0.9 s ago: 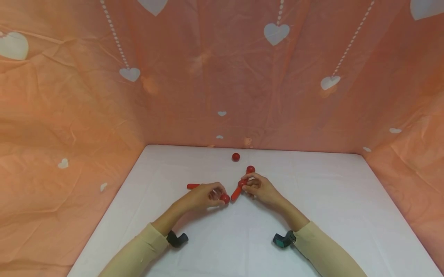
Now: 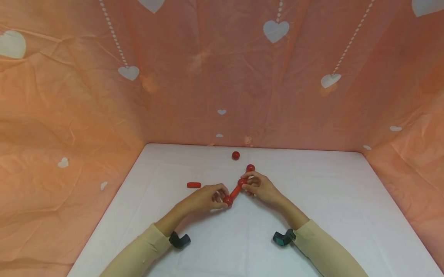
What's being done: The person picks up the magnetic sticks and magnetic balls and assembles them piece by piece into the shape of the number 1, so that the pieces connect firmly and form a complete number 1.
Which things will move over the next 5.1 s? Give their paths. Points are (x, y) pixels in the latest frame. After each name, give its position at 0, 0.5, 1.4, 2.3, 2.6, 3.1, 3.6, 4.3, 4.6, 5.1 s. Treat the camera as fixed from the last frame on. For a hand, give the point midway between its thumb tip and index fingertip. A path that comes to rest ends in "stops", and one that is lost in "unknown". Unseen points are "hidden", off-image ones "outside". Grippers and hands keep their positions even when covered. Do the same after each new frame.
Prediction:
left hand: (225, 203) (226, 204) (228, 203) (223, 200) (215, 194) (204, 187) (198, 185) (193, 186) stops

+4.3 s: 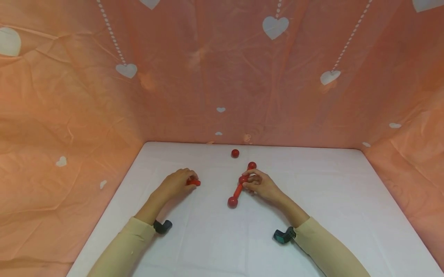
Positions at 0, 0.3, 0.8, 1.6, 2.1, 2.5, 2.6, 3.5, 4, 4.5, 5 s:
red magnetic stick: (194, 182) (194, 182) (194, 182) (204, 187) (211, 193) (215, 199) (216, 199) (221, 208) (225, 211) stops
left hand: (193, 184) (193, 184) (194, 185) (203, 191) (211, 198) (215, 202) (215, 202) (220, 211) (223, 214) stops

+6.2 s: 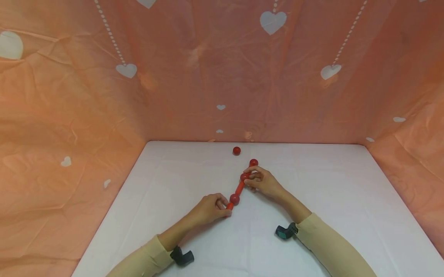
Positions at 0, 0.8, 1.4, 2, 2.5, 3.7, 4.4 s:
left hand: (227, 211) (226, 209) (226, 208) (223, 187) (224, 171) (231, 154) (233, 151)

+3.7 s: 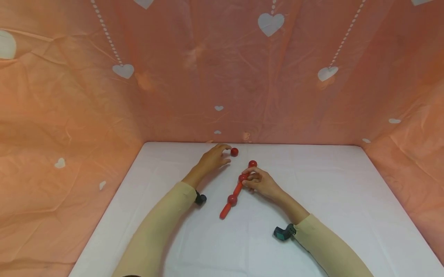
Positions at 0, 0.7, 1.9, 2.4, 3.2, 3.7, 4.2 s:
red magnetic ball: (234, 152) (234, 152) (231, 155) (228, 157) (221, 165) (218, 172) (216, 180)
left hand: (229, 155) (231, 152) (229, 155) (226, 158) (219, 165) (216, 173) (214, 182)

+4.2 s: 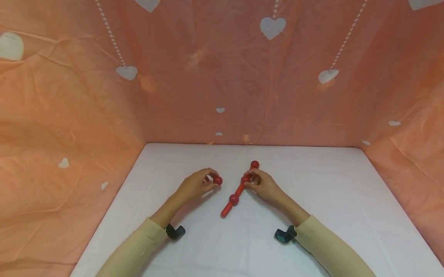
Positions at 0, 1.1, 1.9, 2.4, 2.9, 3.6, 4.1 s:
red magnetic ball: (218, 181) (211, 197) (211, 207) (212, 212) (213, 214) (214, 216) (216, 217)
left hand: (215, 183) (207, 199) (208, 209) (210, 214) (212, 215) (212, 218) (214, 218)
right hand: (241, 181) (243, 181) (231, 194) (226, 205) stops

